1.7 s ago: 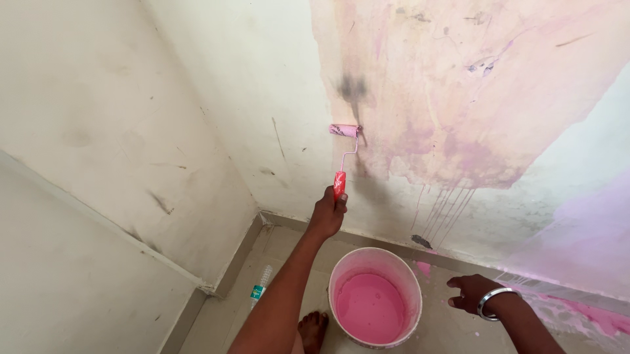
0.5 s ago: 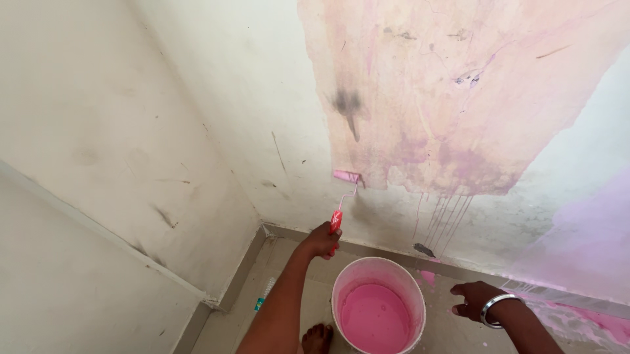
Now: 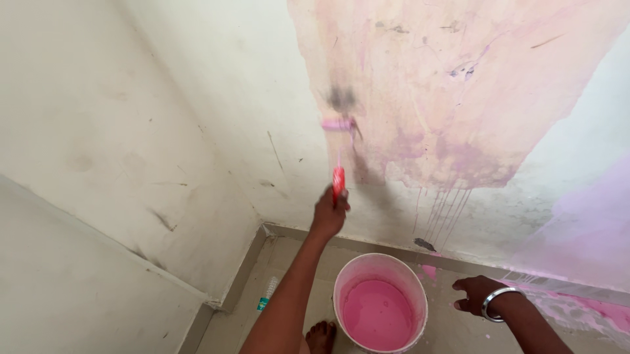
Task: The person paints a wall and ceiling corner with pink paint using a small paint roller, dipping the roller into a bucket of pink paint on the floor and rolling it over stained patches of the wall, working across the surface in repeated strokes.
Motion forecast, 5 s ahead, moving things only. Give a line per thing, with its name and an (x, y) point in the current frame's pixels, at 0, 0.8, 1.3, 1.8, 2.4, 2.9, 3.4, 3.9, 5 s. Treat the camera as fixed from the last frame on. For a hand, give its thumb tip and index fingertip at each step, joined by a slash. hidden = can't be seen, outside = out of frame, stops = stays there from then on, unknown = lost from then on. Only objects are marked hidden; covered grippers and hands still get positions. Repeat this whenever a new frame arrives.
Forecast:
small paint roller with red handle: (339, 162) (337, 172) (336, 172) (346, 211) (370, 214) (385, 216) (413, 204) (436, 182) (441, 215)
left hand: (345, 191)/(341, 190) (345, 202)/(343, 207) (347, 202)/(345, 209) (357, 233)/(350, 243) (378, 238)/(370, 245) (394, 241)/(379, 245) (417, 231)/(403, 236) (435, 217)/(418, 222) (453, 244)/(437, 258)
right hand: (456, 305)/(456, 287) (449, 305)/(449, 287) (438, 302)/(439, 282) (435, 299)/(437, 279) (443, 302)/(444, 283) (462, 309)/(461, 290) (492, 318)/(488, 299) (503, 325)/(498, 305) (468, 283)/(461, 263)

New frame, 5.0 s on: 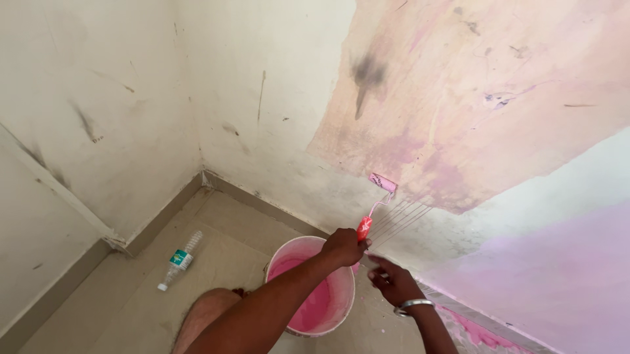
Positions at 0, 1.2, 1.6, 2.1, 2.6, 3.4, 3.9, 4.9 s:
small paint roller with red handle: (371, 213) (403, 204) (468, 114) (472, 61) (436, 73) (389, 109) outside (519, 58)
left hand: (372, 241)/(354, 250) (321, 194)/(324, 198) (336, 197)/(337, 201) (333, 192)/(333, 197) (339, 192)/(339, 198) (333, 187)/(332, 192) stops
right hand: (371, 277)/(371, 258) (383, 232)/(408, 210) (437, 160)/(475, 126) (432, 112)/(479, 74) (405, 123)/(444, 84) (365, 144)/(396, 114) (472, 40)/outside (470, 112)/(523, 76)

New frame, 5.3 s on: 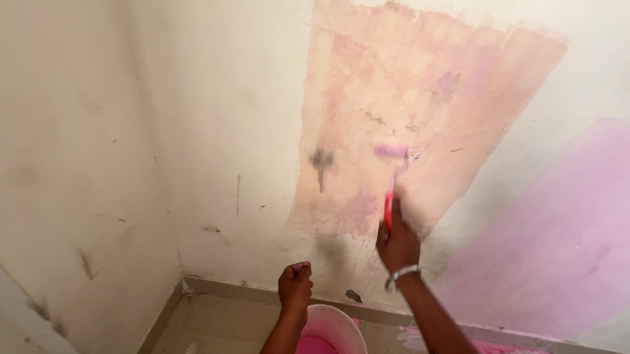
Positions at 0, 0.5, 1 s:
small paint roller with red handle: (391, 188) (434, 113) (392, 205)
right hand: (383, 222)/(401, 192) (417, 158)/(443, 124) (384, 241)/(402, 212)

